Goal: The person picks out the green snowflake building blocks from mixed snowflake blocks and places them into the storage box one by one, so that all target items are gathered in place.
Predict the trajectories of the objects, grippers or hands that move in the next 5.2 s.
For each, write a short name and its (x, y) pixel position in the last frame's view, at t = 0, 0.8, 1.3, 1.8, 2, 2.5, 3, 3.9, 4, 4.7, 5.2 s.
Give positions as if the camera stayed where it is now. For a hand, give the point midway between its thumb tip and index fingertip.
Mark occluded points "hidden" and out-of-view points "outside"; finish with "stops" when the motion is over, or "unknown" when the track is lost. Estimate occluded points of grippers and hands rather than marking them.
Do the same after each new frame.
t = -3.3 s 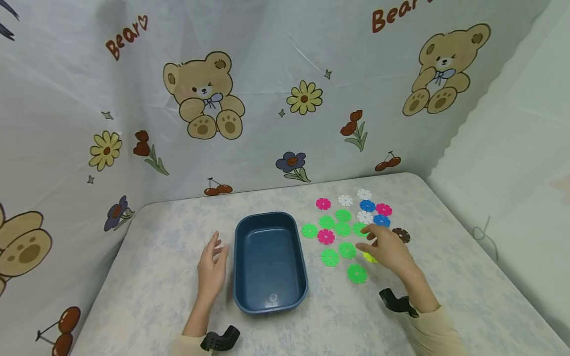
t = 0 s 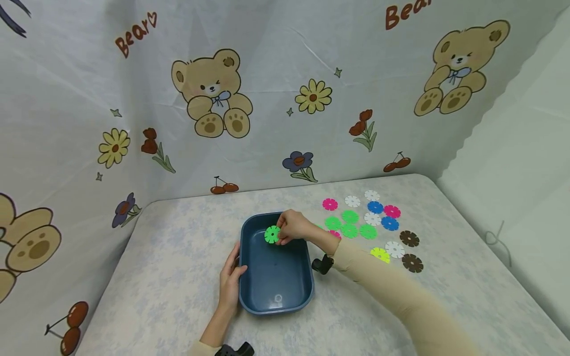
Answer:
green snowflake block: (273, 234) (264, 239) stops
green snowflake block: (355, 252) (355, 252) (355, 252) (355, 252) (355, 252) (355, 252) (354, 252) (353, 248) (352, 246) (329, 234) (289, 236)
right hand: (280, 233) (272, 238) (273, 233) (326, 233) (341, 239) (360, 246) (360, 251) (360, 245) (360, 243) (338, 232) (298, 235)

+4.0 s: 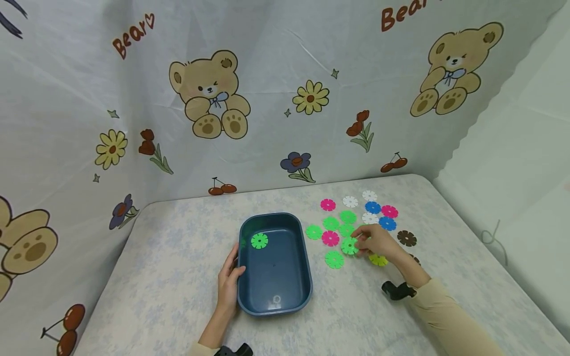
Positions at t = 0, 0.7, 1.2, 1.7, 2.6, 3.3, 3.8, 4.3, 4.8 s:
green snowflake block: (350, 246) (327, 234) (287, 236) (266, 248) (262, 256) stops
right hand: (358, 243) (336, 232) (296, 236) (275, 246) (269, 253) (268, 252) (269, 252) (317, 239) (342, 252)

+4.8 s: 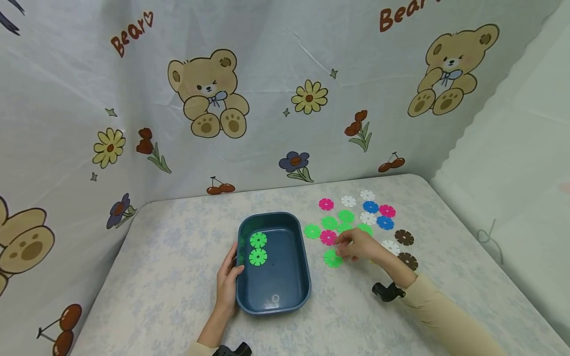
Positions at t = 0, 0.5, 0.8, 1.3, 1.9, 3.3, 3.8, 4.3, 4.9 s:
green snowflake block: (332, 258) (333, 258) (333, 258) (334, 257) (297, 241) (260, 274) stops
right hand: (340, 251) (338, 259) (339, 261) (341, 253) (307, 239) (268, 273) (266, 263) (311, 222) (317, 233)

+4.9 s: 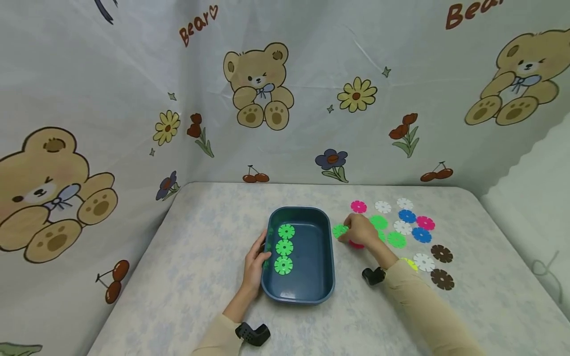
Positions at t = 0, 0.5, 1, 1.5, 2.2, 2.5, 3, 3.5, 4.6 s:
green snowflake block: (340, 231) (342, 229) (337, 223) (305, 253) (288, 286) (285, 286) stops
right hand: (346, 234) (352, 226) (348, 223) (315, 253) (295, 284) (294, 286) (292, 286) (292, 276) (368, 220)

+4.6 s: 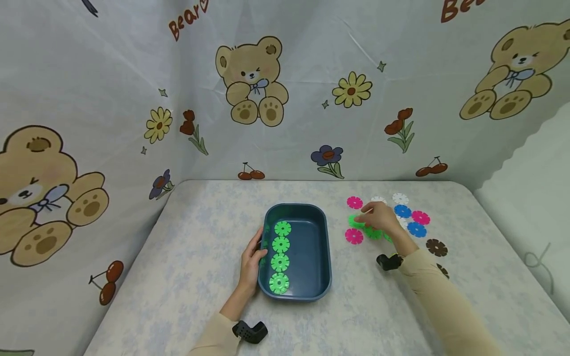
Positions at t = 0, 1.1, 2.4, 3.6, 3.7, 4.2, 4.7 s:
green snowflake block: (355, 222) (357, 221) (304, 267) (302, 285) stops
right hand: (363, 217) (363, 217) (306, 263) (304, 281) (304, 280) (305, 267) (364, 223)

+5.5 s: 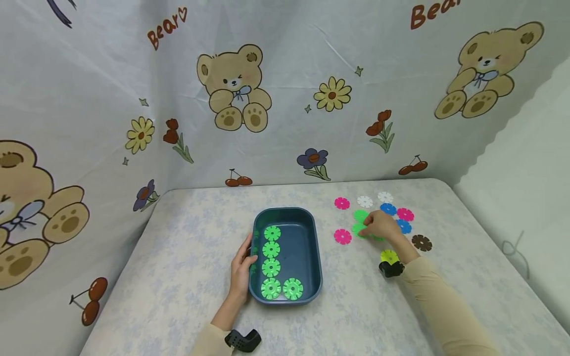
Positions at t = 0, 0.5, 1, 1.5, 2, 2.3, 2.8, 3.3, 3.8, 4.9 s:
green snowflake block: (360, 229) (359, 229) (335, 223) (297, 251) (292, 266) stops
right hand: (367, 231) (367, 225) (343, 219) (303, 247) (295, 261) (297, 261) (298, 259) (302, 244) (368, 224) (388, 233)

